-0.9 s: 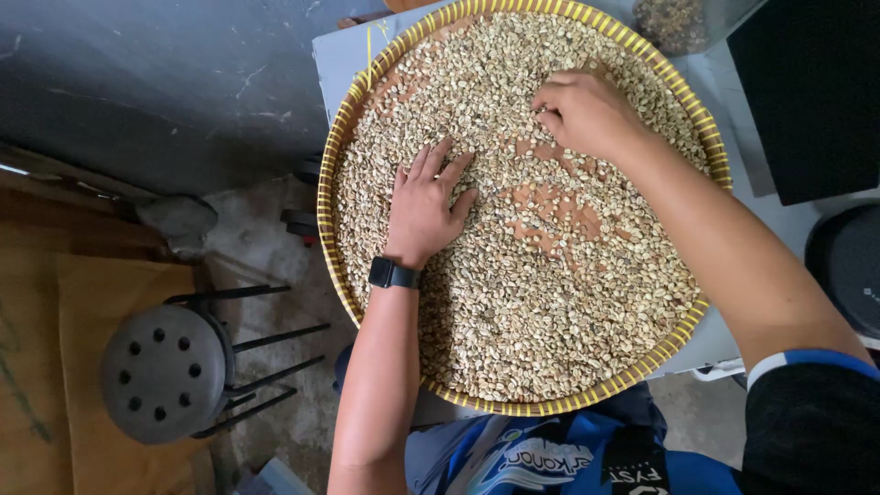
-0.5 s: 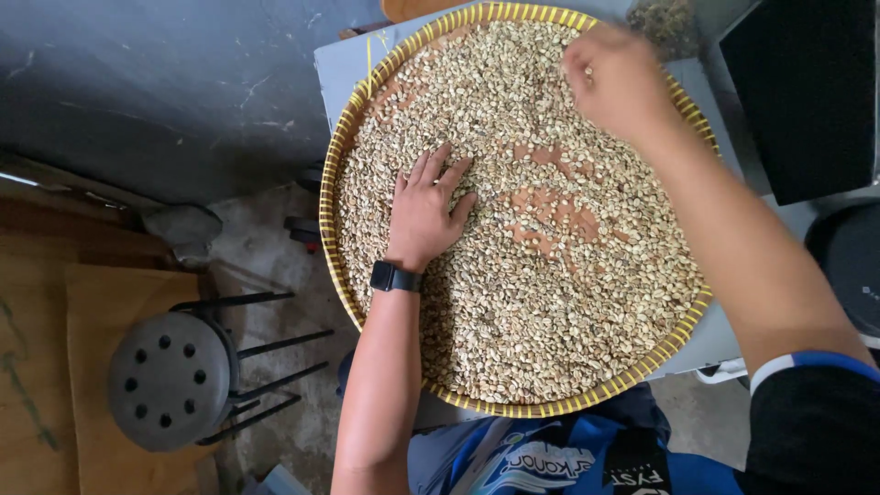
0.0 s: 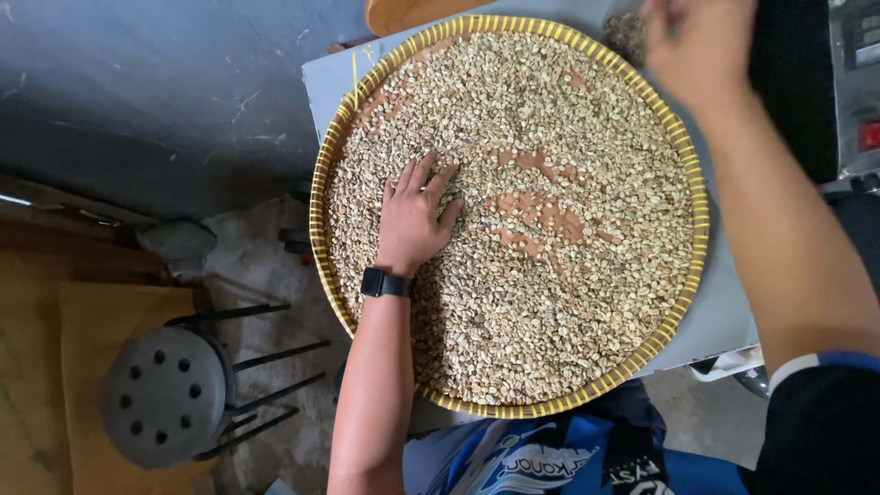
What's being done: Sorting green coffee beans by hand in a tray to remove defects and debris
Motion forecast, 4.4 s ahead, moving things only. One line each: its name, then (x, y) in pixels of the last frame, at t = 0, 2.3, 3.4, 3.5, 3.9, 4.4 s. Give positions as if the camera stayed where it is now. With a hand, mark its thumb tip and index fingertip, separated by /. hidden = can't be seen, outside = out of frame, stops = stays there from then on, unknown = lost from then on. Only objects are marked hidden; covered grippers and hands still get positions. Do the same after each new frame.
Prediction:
right hand: (637, 30)/(622, 38) (611, 43)/(614, 32) (614, 35)/(614, 29) (618, 30)/(622, 23) (600, 54)/(608, 41) (620, 157)/(595, 164)

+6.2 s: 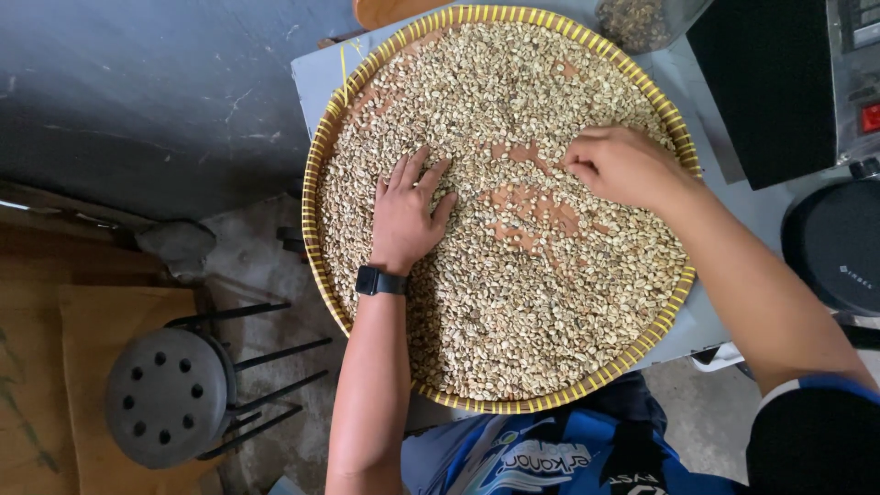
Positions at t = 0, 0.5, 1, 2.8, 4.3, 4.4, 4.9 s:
right hand: (575, 167)/(571, 170) (573, 159)/(574, 165) (653, 4)/(648, 13) (626, 31)/(624, 31) (482, 200)/(478, 196) stops

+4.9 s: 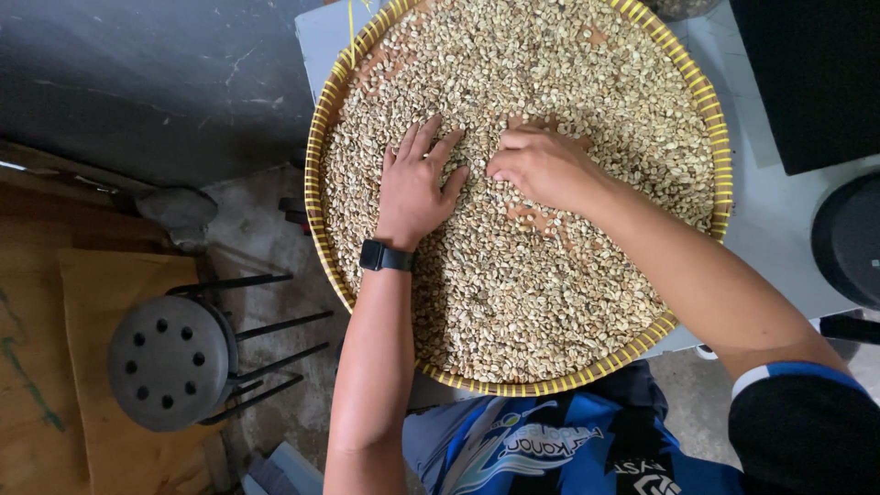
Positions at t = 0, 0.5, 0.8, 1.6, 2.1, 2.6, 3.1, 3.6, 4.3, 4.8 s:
small defective coffee bean: hidden (493, 161) (540, 103) (577, 63) hidden hidden hidden hidden hidden hidden
left hand: (466, 170)/(460, 132) (466, 169)/(461, 132) (467, 169)/(461, 130) (467, 168)/(461, 129) (467, 171)/(463, 132) (468, 171)/(463, 132) (466, 167)/(462, 130) (473, 170)/(478, 149) (453, 154)/(457, 145) (459, 170)/(461, 161)
right hand: (498, 175)/(494, 175) (510, 161)/(507, 164) (546, 106)/(543, 106) (583, 69)/(578, 69) unknown

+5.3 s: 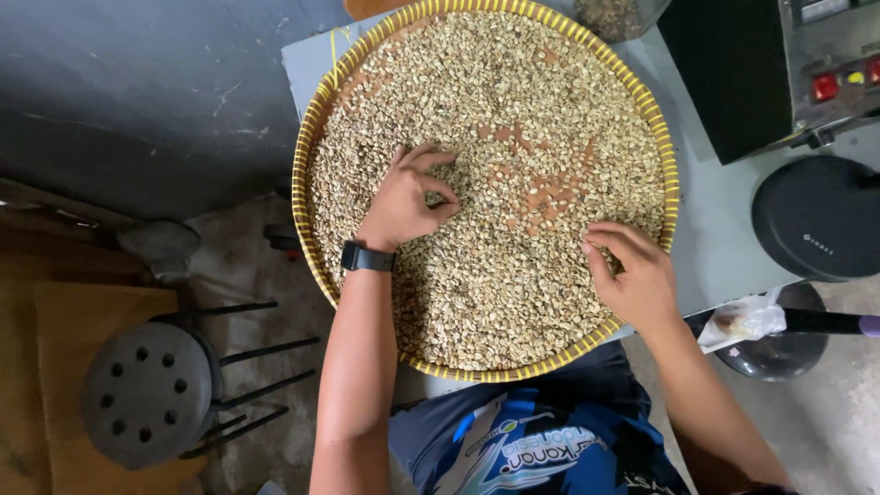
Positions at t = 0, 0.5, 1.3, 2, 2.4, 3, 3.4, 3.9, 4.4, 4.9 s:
small defective coffee bean: (459, 205) (443, 165) (481, 167) hidden hidden hidden hidden hidden hidden hidden
left hand: (460, 210)/(459, 207) (442, 167)/(440, 168) (473, 171)/(471, 170) (463, 159)/(453, 142) (436, 157)/(430, 145) (432, 159)/(429, 157) stops
right hand: (587, 246)/(584, 242) (491, 219)/(481, 218) (490, 169)/(485, 164) (542, 77)/(541, 72) outside (496, 205)/(498, 205) (503, 211)/(498, 210) (507, 205)/(498, 199) (483, 200)/(486, 208) (485, 198)/(486, 207)

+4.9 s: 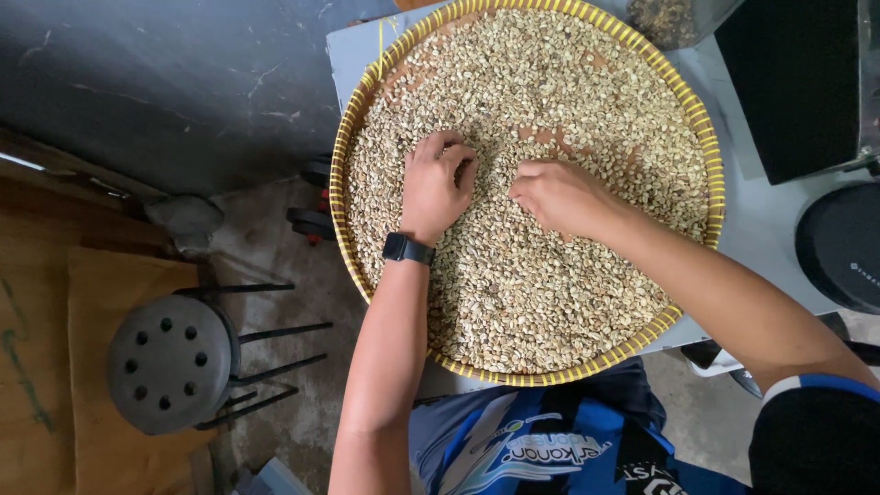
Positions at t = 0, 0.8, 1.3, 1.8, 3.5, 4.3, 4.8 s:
right hand: (525, 200)/(524, 209) (520, 204)/(521, 206) (542, 174)/(541, 173) outside unknown

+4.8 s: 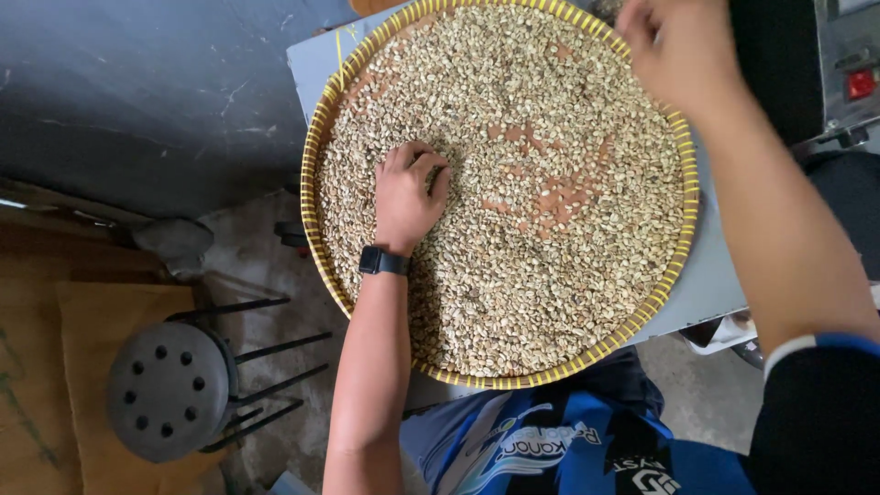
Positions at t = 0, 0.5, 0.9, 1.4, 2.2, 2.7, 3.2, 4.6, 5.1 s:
right hand: (639, 29)/(621, 36) (572, 74)/(564, 78) (524, 214)/(522, 220) (568, 126)/(562, 125) (601, 200)/(602, 198) (599, 193)/(603, 201) outside/(673, 6) (660, 145)/(654, 143) outside/(664, 16)

